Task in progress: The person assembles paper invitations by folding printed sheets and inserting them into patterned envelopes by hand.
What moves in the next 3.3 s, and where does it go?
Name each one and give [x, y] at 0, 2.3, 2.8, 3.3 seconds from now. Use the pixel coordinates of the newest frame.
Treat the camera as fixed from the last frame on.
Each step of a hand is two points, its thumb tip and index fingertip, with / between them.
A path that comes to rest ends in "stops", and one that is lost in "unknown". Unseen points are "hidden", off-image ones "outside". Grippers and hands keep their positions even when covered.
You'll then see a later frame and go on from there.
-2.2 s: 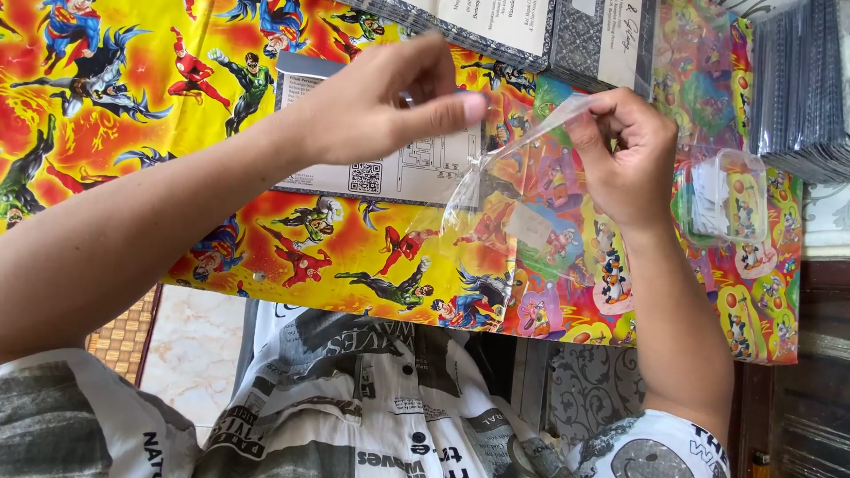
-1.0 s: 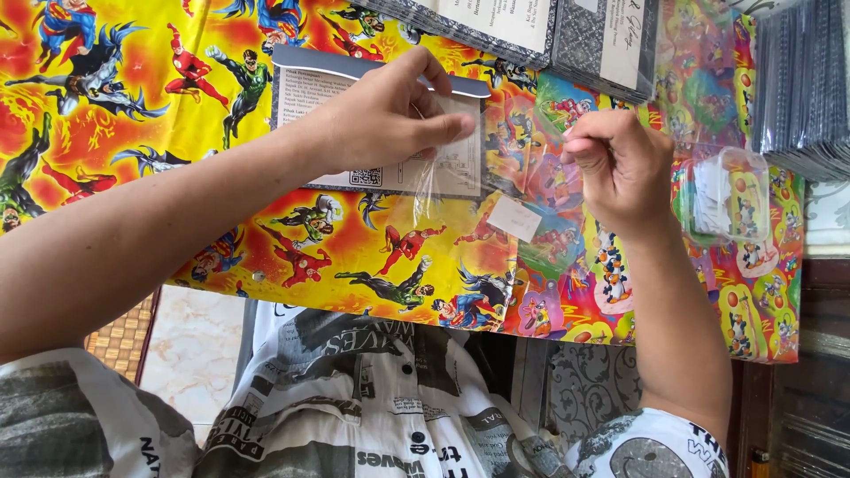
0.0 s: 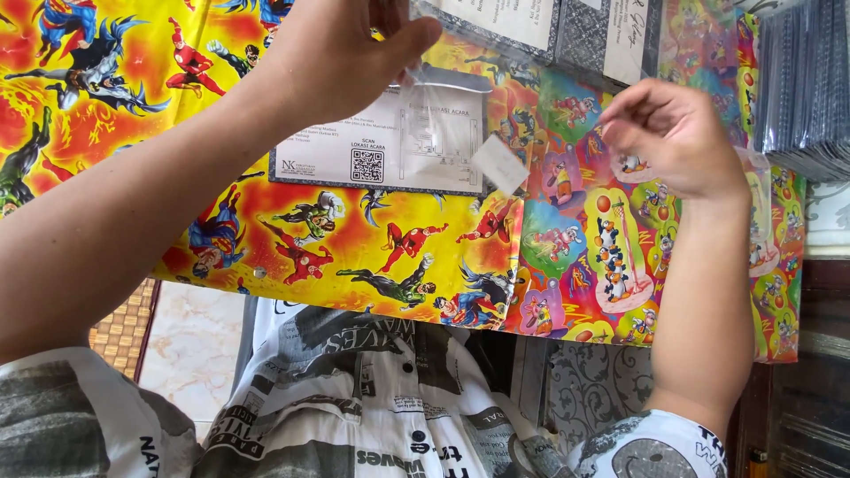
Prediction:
clear plastic sleeve with white label: [502, 162] [570, 270] stops
clear plastic sleeve: [425, 106] hidden hidden [373, 83]
right hand: [602, 131]/[605, 120] [568, 123]/[567, 88] [562, 114]/[590, 53] [548, 122]/[556, 79]

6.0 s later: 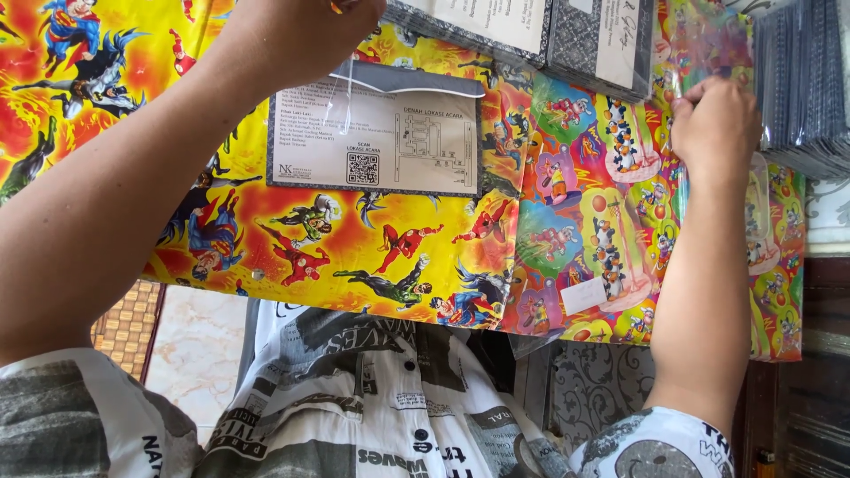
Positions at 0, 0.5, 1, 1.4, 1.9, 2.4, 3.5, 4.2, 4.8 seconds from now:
clear plastic sleeve: hidden hidden [331, 99] [329, 101] [328, 105] [338, 101] [367, 99] [414, 110] [442, 21]
pile of clear plastic sleeves: [711, 56] [715, 38] [710, 40] [714, 63] stops
right hand: [682, 98]/[684, 104] [723, 74]/[717, 64] [672, 87]/[681, 84] [651, 59]/[668, 41] [516, 151]/[511, 113] [520, 148]/[522, 111] [524, 145]/[531, 119] [522, 139]/[537, 85] [562, 101]/[568, 75]

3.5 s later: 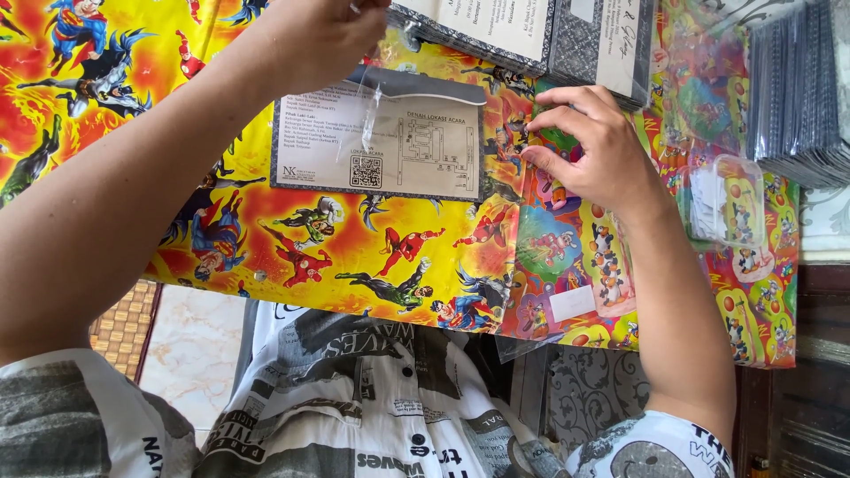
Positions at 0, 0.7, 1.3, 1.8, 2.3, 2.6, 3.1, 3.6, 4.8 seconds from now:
clear plastic sleeve: [372, 106] [418, 118] [447, 32] [439, 64] [445, 151] [458, 161] [446, 159] stops
stack of dark patterned invitations: [602, 46] [602, 46] [602, 46] [602, 46] [602, 46] [602, 46] [600, 45] [614, 34] [616, 34]
left hand: [379, 18]/[377, 30] [425, 90]/[432, 44] [421, 75]/[421, 30] [416, 35]/[409, 47] [431, 123]/[422, 123] [432, 145]/[419, 143] stops
right hand: [525, 154]/[532, 128] [524, 148]/[539, 96] [562, 111]/[568, 86] [560, 117]/[562, 90] [542, 159]/[532, 120] [521, 151]/[519, 155] [589, 93]/[617, 55] [628, 58]/[642, 42] [618, 61]/[638, 47]

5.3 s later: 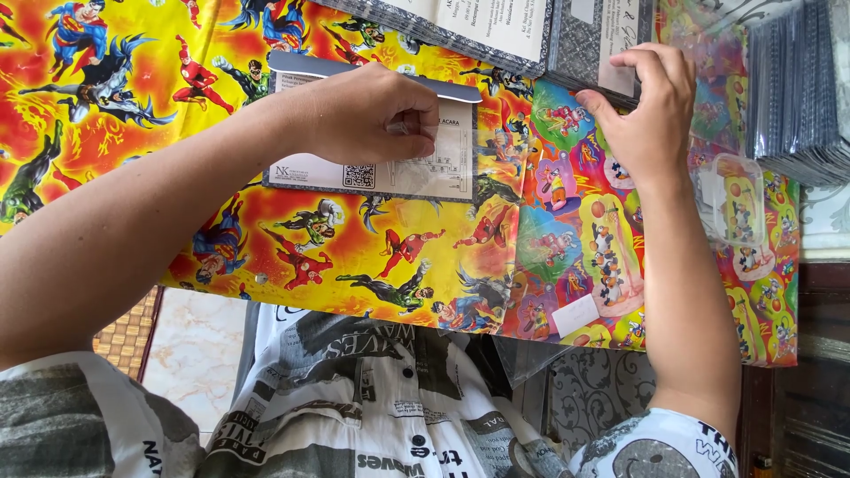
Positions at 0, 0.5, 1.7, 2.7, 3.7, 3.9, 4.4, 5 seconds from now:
clear plastic sleeve: [445, 159] [458, 157] [470, 116] [463, 133] [461, 129] [460, 130] [468, 127] [474, 127]
left hand: [426, 145]/[415, 143] [436, 147]/[424, 147] [435, 111]/[438, 55] [444, 101]/[431, 85] [444, 65]/[421, 75] [443, 64]/[421, 73] [445, 95]/[428, 102] [457, 111]/[443, 117]
right hand: [579, 90]/[614, 63] [502, 163]/[502, 149] [539, 127]/[564, 55] [526, 144]/[528, 107] [520, 143]/[530, 91] [517, 148]/[526, 93] [520, 140]/[520, 103] [522, 136]/[535, 97]

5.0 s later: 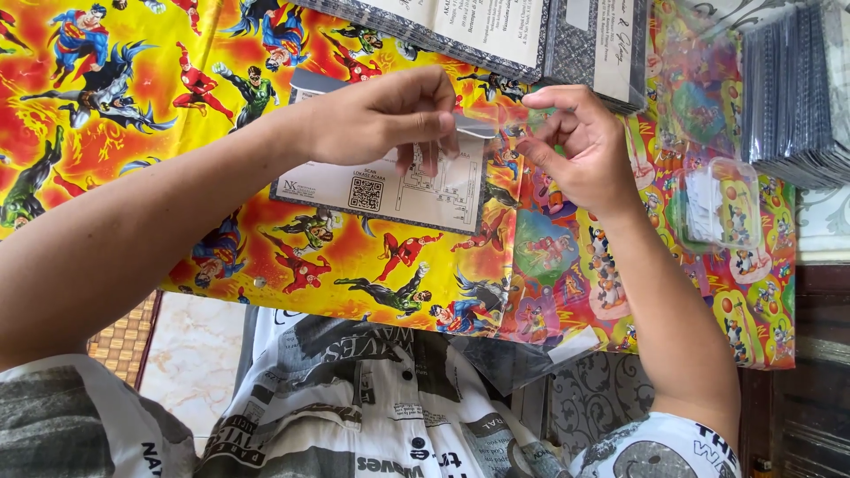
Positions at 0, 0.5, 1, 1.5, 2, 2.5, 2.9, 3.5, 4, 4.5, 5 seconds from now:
clear plastic sleeve with white label: [529, 332] [529, 332] [529, 332] [529, 332] [529, 332] [529, 332] [529, 332] [529, 332] [529, 332] [529, 332] [559, 255]
clear plastic sleeve: [471, 133] [491, 100] [471, 119] [478, 120] [475, 133] [444, 154] [456, 162] [450, 180] [456, 167] [445, 153] [448, 149]
left hand: [454, 117]/[440, 123] [444, 144]/[448, 146] [446, 121]/[426, 138] [436, 157]/[427, 136] [426, 161]/[427, 141] [446, 117]/[411, 144] [446, 127]/[414, 157] [442, 148]/[430, 179] [446, 135]/[413, 167] [441, 127]/[401, 152] [439, 122]/[407, 154]
right hand: [519, 141]/[532, 103] [549, 116]/[562, 95] [533, 121]/[535, 120] [541, 113]/[540, 119] [555, 108]/[553, 111] [559, 127]/[535, 142] [546, 130]/[514, 126] [505, 142]/[509, 145] [535, 124]/[534, 133] [558, 208]/[565, 196] [585, 189]/[595, 170]

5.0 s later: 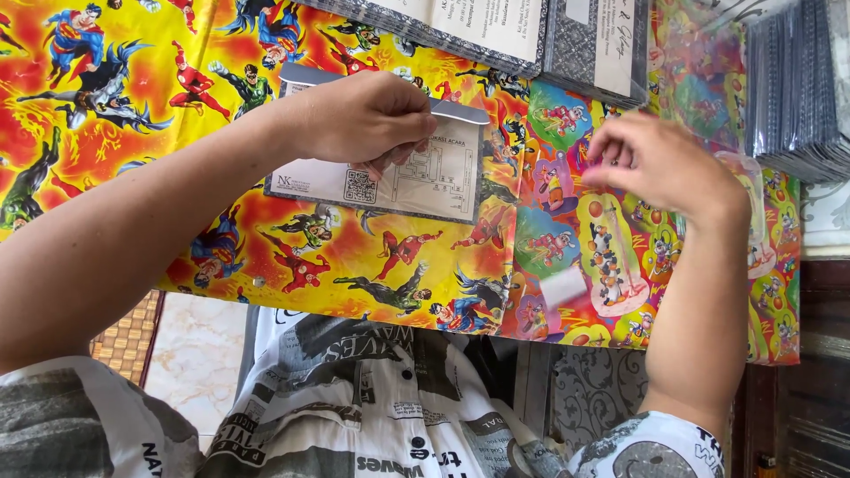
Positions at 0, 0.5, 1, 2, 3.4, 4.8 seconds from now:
invitation card with grey flap and QR code: [377, 159] [377, 159] [377, 159] [377, 159] [377, 159] [467, 203]
clear plastic sleeve with white label: [558, 252] [559, 243] [558, 245] [702, 66] stops
clear plastic sleeve: [445, 146] [445, 74] [446, 72] [456, 74] [454, 121] [427, 134]
left hand: [436, 119]/[404, 152] [421, 63]/[389, 107] [415, 61]/[389, 102] [417, 75]/[391, 110] [417, 113]/[386, 109] [380, 127]/[379, 98]
right hand: [585, 185]/[595, 166] [569, 194]/[581, 186] [576, 202]/[570, 177] [675, 107]/[688, 97] [516, 139]/[508, 109] [516, 182]/[522, 161]

